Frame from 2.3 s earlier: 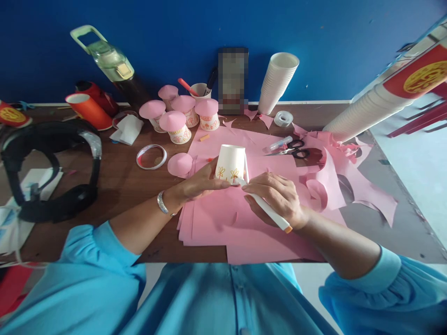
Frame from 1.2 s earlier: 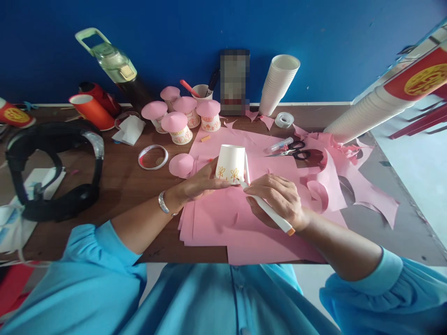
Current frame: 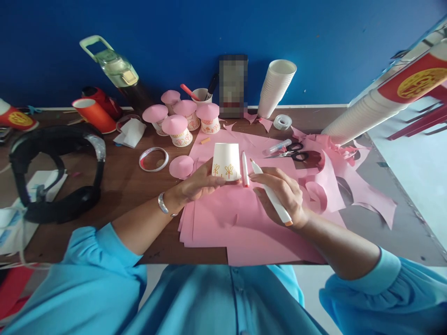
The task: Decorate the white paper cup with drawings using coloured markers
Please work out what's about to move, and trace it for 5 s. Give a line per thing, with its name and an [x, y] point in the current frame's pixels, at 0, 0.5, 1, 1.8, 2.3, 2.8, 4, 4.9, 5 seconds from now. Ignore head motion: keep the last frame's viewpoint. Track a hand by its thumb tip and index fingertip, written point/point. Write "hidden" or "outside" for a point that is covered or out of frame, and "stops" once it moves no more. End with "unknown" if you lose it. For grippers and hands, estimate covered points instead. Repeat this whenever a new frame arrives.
white marker with orange end: [272, 194] [261, 200] [271, 209] [266, 207] [265, 206] [268, 207] [264, 209] [266, 210] [268, 211]
left hand: [230, 181]/[238, 173] [232, 184]/[239, 167] [237, 185]/[242, 173] stops
right hand: [256, 189]/[250, 178] [246, 194]/[239, 186] [252, 196]/[244, 190] [248, 194]/[242, 188] [246, 194]/[242, 189] [249, 193]/[244, 189] [245, 196]/[240, 192] stops

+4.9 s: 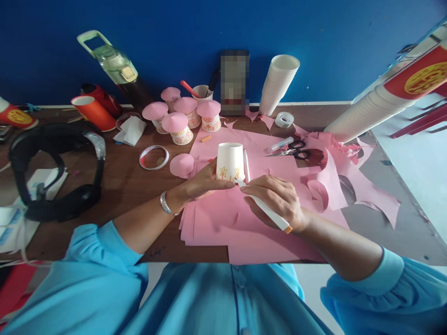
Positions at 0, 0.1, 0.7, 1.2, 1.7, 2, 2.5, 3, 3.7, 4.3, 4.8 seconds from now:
white marker with orange end: [267, 208] [270, 210] [266, 204] [266, 209] [264, 207] [266, 207] [266, 207] [266, 207] [271, 197] [269, 202] [267, 206]
left hand: [239, 186]/[243, 175] [239, 186]/[245, 173] [239, 183]/[246, 163] [239, 185]/[240, 164] [239, 185]/[240, 165] [240, 185]/[241, 166] [240, 186]/[241, 166] [240, 185]/[241, 165] [239, 182]/[243, 169] stops
right hand: [248, 196]/[240, 191] [249, 195]/[242, 191] [247, 195]/[243, 187] [245, 196]/[241, 189] [245, 195]/[240, 189] [247, 194]/[240, 190] [247, 195]/[241, 188] [247, 194]/[241, 190] [255, 189]/[247, 178] [249, 194]/[243, 187] [248, 193]/[242, 188]

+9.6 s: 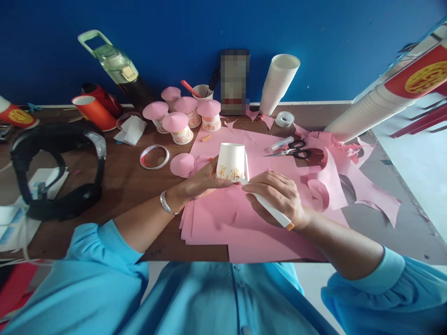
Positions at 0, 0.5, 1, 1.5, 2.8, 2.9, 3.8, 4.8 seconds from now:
white marker with orange end: [270, 206] [269, 206] [269, 208] [274, 197] [271, 202] [271, 202] [268, 169] [261, 167]
left hand: [236, 185]/[242, 171] [235, 184]/[241, 171] [237, 185]/[242, 173] [234, 179]/[242, 162] [237, 185]/[242, 167] [237, 185]/[241, 166] [223, 182]/[239, 175] [236, 192]/[244, 166]
right hand: [249, 191]/[243, 190] [249, 192]/[242, 191] [248, 193]/[242, 192] [256, 188]/[248, 178] [251, 193]/[249, 187] [251, 193]/[248, 188] [241, 189]/[255, 158] [240, 186]/[245, 160]

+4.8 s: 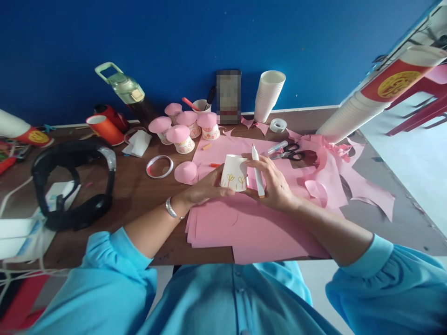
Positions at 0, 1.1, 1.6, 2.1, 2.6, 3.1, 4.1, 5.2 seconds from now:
white paper cup with drawings: [234, 173] [229, 163] [230, 163] [228, 163] [233, 161] [235, 163] [235, 164] [235, 166]
white marker with orange end: [258, 170] [257, 171] [259, 169] [255, 172] [260, 174] [265, 181] [267, 181] [263, 187]
left hand: [237, 194]/[243, 170] [236, 179]/[223, 154] [236, 180]/[221, 154] [236, 184]/[231, 162] [225, 175]/[240, 164] [225, 177]/[242, 170] [230, 184]/[243, 167] [230, 177]/[242, 166]
right hand: [240, 189]/[243, 164] [246, 183]/[243, 160] [247, 182]/[245, 158] [243, 184]/[241, 162] [244, 180]/[244, 165] [251, 178]/[249, 176] [255, 176]/[250, 176] [253, 180]/[249, 181]

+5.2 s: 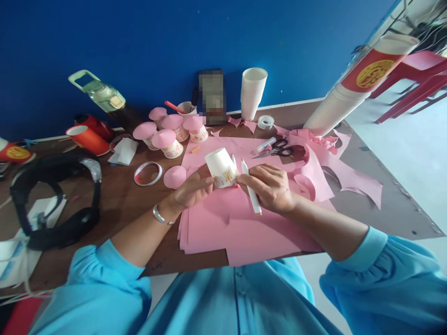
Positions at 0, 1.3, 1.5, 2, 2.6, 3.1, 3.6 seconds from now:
white marker with orange end: [251, 187] [250, 191] [254, 182] [251, 192] [250, 186] [260, 198] [257, 196]
left hand: [216, 179]/[229, 167] [218, 181]/[226, 164] [213, 177]/[221, 157] [213, 177]/[220, 155] [222, 184]/[226, 169] [225, 189]/[227, 171] [224, 188]/[226, 167]
right hand: [241, 181]/[236, 182] [240, 183]/[234, 183] [241, 182]/[236, 175] [238, 191]/[234, 188] [237, 188]/[234, 179] [241, 194]/[234, 181] [239, 189]/[236, 187]

